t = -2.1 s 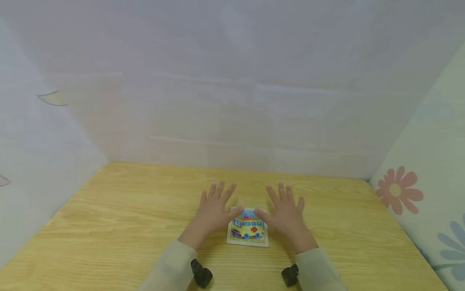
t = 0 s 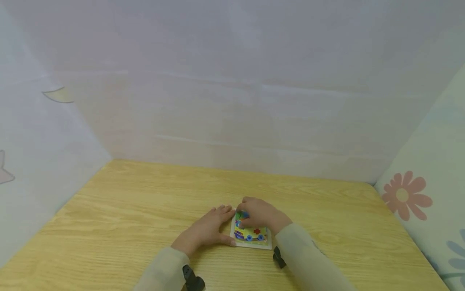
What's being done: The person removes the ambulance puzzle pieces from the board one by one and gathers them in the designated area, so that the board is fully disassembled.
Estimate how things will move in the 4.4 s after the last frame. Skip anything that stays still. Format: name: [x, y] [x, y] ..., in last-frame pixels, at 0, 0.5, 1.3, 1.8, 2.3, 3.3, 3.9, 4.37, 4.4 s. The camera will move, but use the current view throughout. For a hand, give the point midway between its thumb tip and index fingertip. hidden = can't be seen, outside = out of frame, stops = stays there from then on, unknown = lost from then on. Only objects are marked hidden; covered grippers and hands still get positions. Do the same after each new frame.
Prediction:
green tree corner puzzle piece: [240, 216] [240, 215] [240, 214] [239, 214] [239, 212] [266, 210] [279, 212] stops
right hand: [231, 220] [231, 221] [231, 217] [231, 215] [234, 206] [263, 202] [275, 205] [274, 209] [274, 209]

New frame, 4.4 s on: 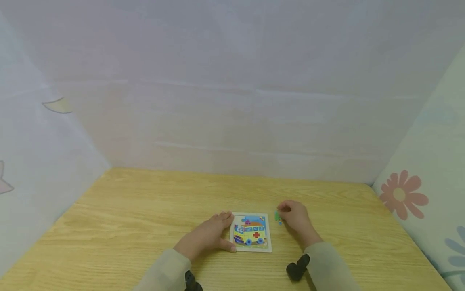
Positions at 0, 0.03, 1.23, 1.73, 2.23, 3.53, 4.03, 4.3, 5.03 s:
right hand: [273, 212] [273, 212] [260, 203] [250, 209] [242, 215] [240, 224] stops

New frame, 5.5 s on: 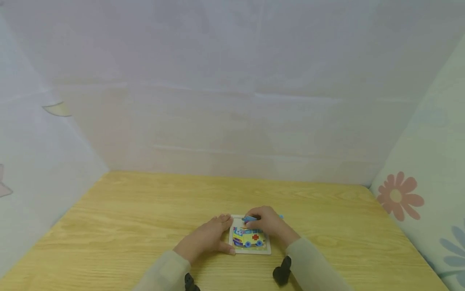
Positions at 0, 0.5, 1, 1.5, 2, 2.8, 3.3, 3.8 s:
blue sky puzzle piece with red siren: [250, 220] [254, 215] [265, 214] [280, 213] [289, 216] [292, 218] stops
right hand: [239, 224] [245, 215] [258, 211] [275, 209] [285, 211] [286, 216] [287, 208] [276, 203]

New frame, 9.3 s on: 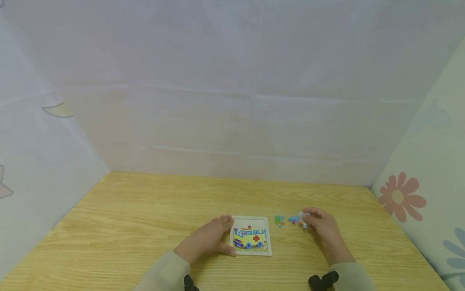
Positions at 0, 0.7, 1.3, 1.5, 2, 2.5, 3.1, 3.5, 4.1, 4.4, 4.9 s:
right hand: [297, 213] [303, 216] [303, 216] [302, 218] [303, 211] [290, 208] [268, 211] [253, 217] [236, 229] [231, 233] [229, 237]

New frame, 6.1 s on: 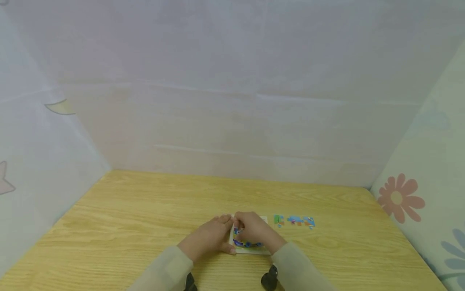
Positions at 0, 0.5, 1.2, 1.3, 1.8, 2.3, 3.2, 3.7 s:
ambulance windshield puzzle piece: [238, 231] [239, 231] [248, 225] [250, 224] [266, 229] [278, 231] stops
right hand: [231, 235] [231, 233] [238, 223] [241, 222] [256, 227] [270, 229] [275, 230] [275, 228]

